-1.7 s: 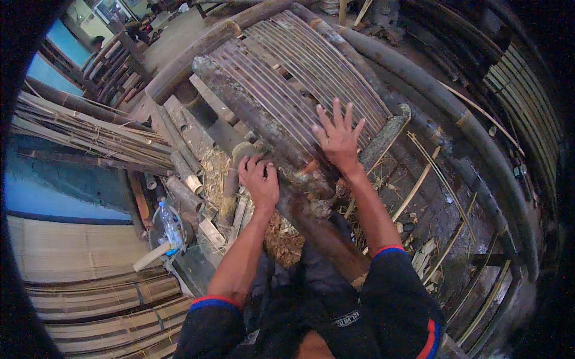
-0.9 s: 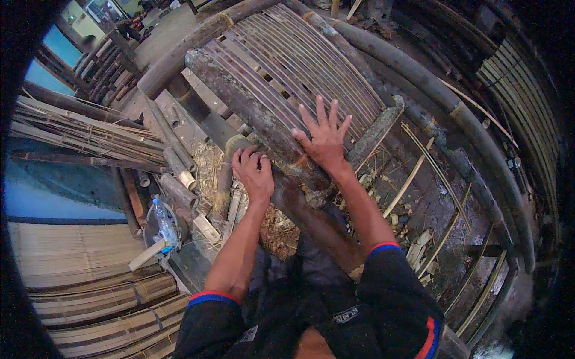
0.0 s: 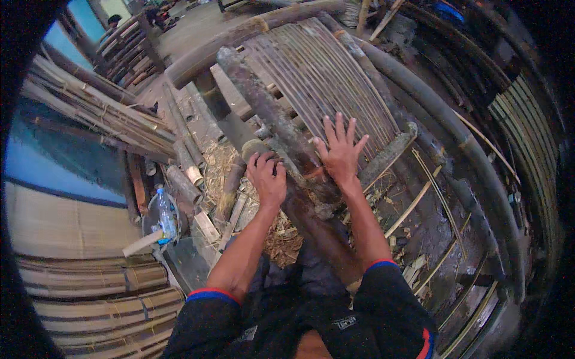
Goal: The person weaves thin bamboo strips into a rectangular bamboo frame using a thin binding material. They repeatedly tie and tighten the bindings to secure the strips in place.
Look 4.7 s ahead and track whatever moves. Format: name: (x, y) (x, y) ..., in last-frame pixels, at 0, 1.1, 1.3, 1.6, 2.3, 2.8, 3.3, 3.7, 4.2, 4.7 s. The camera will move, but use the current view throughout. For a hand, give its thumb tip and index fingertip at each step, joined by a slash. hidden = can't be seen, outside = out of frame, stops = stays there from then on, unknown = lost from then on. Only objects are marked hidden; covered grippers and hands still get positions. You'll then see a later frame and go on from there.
bundle of copper-colored binding strands: hidden outside outside outside (181, 355) (167, 318) (180, 309) (181, 306) (184, 305) (202, 308)
thin binding strand: hidden hidden hidden hidden hidden hidden hidden hidden (216, 293) (231, 300)
panel of thin bamboo slats: (319, 85) (271, 148) stops
left hand: (282, 166)/(276, 163) (207, 293)/(209, 291) (206, 346)/(205, 345) (199, 353)/(193, 355) (177, 334)/(180, 331) (184, 300)/(188, 295) (190, 291)/(195, 288) (186, 290)/(192, 287) (184, 289)/(189, 283) (198, 285)/(200, 285)
right hand: (317, 141)/(329, 118) (295, 153)/(298, 128) (301, 147)/(303, 124) (280, 170)/(276, 148) (297, 150)/(301, 127) (197, 301)/(195, 295) (206, 286)/(210, 287) (208, 289)/(213, 290) (216, 293)/(219, 293) (250, 298)/(248, 293)

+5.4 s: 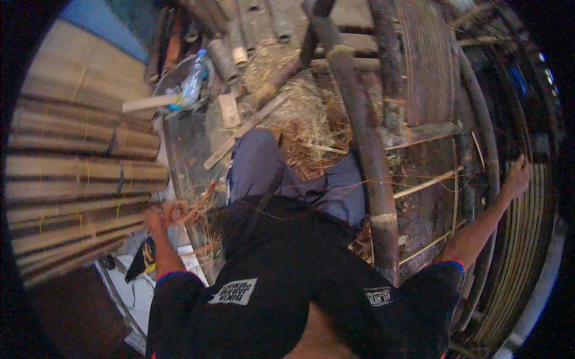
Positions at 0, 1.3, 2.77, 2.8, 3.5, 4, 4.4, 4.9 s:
bundle of copper-colored binding strands: (184, 214) (265, 207) stops
thin binding strand: (359, 184) (385, 158) (385, 84) (384, 83) (392, 81) (387, 82) (381, 72) (386, 76)
left hand: (163, 209)/(156, 208) (180, 78)/(179, 70) (370, 74)/(360, 74) (369, 72)/(360, 70) (396, 68)/(391, 63) (379, 71)/(376, 68) (372, 67)/(370, 66) (375, 66)/(384, 70)
right hand: (519, 157)/(523, 155) (432, 193)/(431, 191) (404, 114)/(402, 114) (406, 114)/(404, 113) (389, 92)/(391, 94) (384, 78)/(387, 77) (381, 74)/(384, 76) (385, 76)/(387, 80)

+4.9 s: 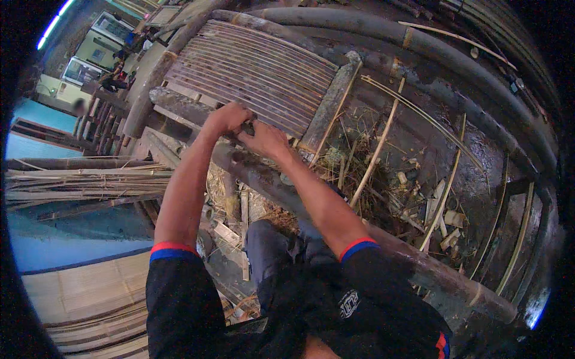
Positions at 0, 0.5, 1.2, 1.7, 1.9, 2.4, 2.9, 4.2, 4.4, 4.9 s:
thin binding strand: (249, 125) (249, 123) (257, 137) (255, 128) (252, 131) (247, 127) (247, 126) (249, 134) (249, 134) (253, 131)
left hand: (238, 127)/(248, 119) (240, 124)/(242, 120) (255, 137)/(257, 132) (247, 136)/(252, 138) (248, 136)/(255, 138) (248, 131)/(252, 138) (244, 130)/(245, 130) (244, 134)/(250, 138) (247, 135)/(252, 141) (252, 132)/(252, 137)
right hand: (239, 135)/(253, 126) (255, 124)/(262, 124) (257, 139)/(263, 139) (260, 122)/(260, 127) (253, 129)/(257, 134) (252, 130)/(249, 131) (251, 126)/(253, 124) (250, 131)/(251, 136) (253, 130)/(254, 135) (258, 125)/(257, 130)

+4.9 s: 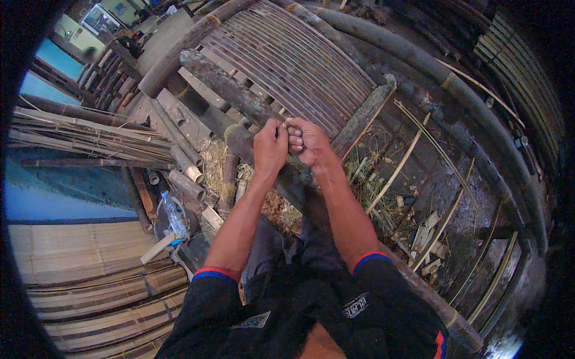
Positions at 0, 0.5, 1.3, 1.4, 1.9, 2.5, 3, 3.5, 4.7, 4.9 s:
thin binding strand: (285, 123) (290, 122) (285, 119) (282, 116) (281, 125) (285, 126) (284, 130) (283, 129) (290, 137) (292, 143)
left hand: (284, 124)/(281, 129) (284, 125)/(281, 124) (278, 121)/(277, 121) (275, 116)/(274, 117) (275, 104)/(270, 102) (236, 114)/(234, 112) (227, 107)/(254, 95) (229, 107)/(266, 96) (242, 108)/(266, 109) (247, 107)/(269, 105)
right hand: (291, 119)/(288, 123) (295, 122)/(297, 122) (288, 120)/(285, 126) (289, 116)/(285, 119) (290, 130)/(285, 136) (309, 137)/(309, 144) (305, 140)/(307, 148) (304, 138)/(305, 147) (300, 140)/(298, 153) (300, 145)/(296, 158)

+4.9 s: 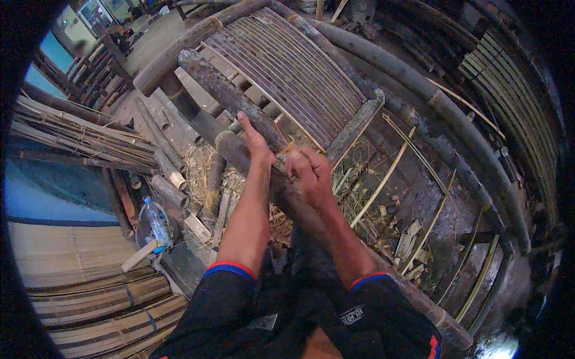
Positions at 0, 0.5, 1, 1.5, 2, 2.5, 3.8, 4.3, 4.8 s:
thin binding strand: (283, 153) (275, 127) (277, 126) (278, 155) (281, 166) (304, 236) hidden hidden hidden
left hand: (239, 114)/(258, 115) (233, 115)/(257, 112) (235, 117)/(257, 115) (240, 114)/(263, 115) (237, 113)/(256, 120) (256, 146)/(262, 143) (225, 270)/(229, 270) (237, 308)/(240, 308) (235, 295)/(236, 296)
right hand: (296, 155)/(291, 167) (279, 125)/(280, 124) (289, 117)/(282, 125) (283, 160)/(280, 166) (283, 188)/(284, 187) (344, 244)/(339, 243) (399, 192)/(408, 184) (240, 249)/(236, 244) (248, 272)/(245, 268)

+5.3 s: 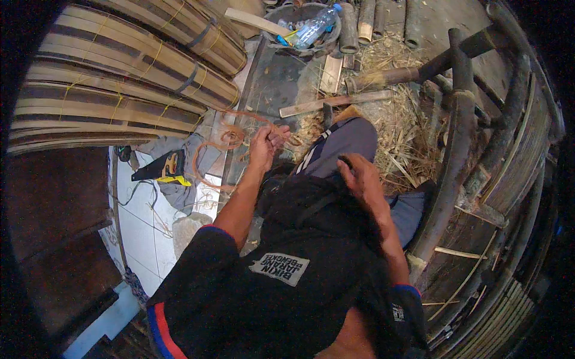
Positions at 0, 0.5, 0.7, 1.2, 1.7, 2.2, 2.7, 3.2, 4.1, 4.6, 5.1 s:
bundle of copper-colored binding strands: (243, 139) (278, 128) (281, 127) (289, 126) (294, 126) (296, 127) (301, 137) (283, 130) (255, 160) (241, 152) (232, 151)
thin binding strand: hidden hidden hidden hidden hidden (333, 135) (380, 143) (489, 181) (491, 195) (487, 185) (471, 156)
left hand: (268, 127)/(277, 128) (301, 125)/(314, 123) (303, 127)/(317, 125) (317, 128)/(326, 121) (324, 134)/(329, 122) (328, 136)/(332, 123) (332, 153)/(327, 151) (293, 148)/(290, 138) (318, 150)/(311, 125) (257, 131)/(251, 130) (215, 122)/(206, 124)
right hand: (341, 165)/(343, 158) (306, 139)/(313, 129) (317, 138)/(320, 133) (337, 138)/(332, 137) (357, 133)/(349, 134) (338, 136)/(335, 138) (420, 127)/(409, 133) (556, 216)/(551, 213) (543, 219)/(529, 217) unknown

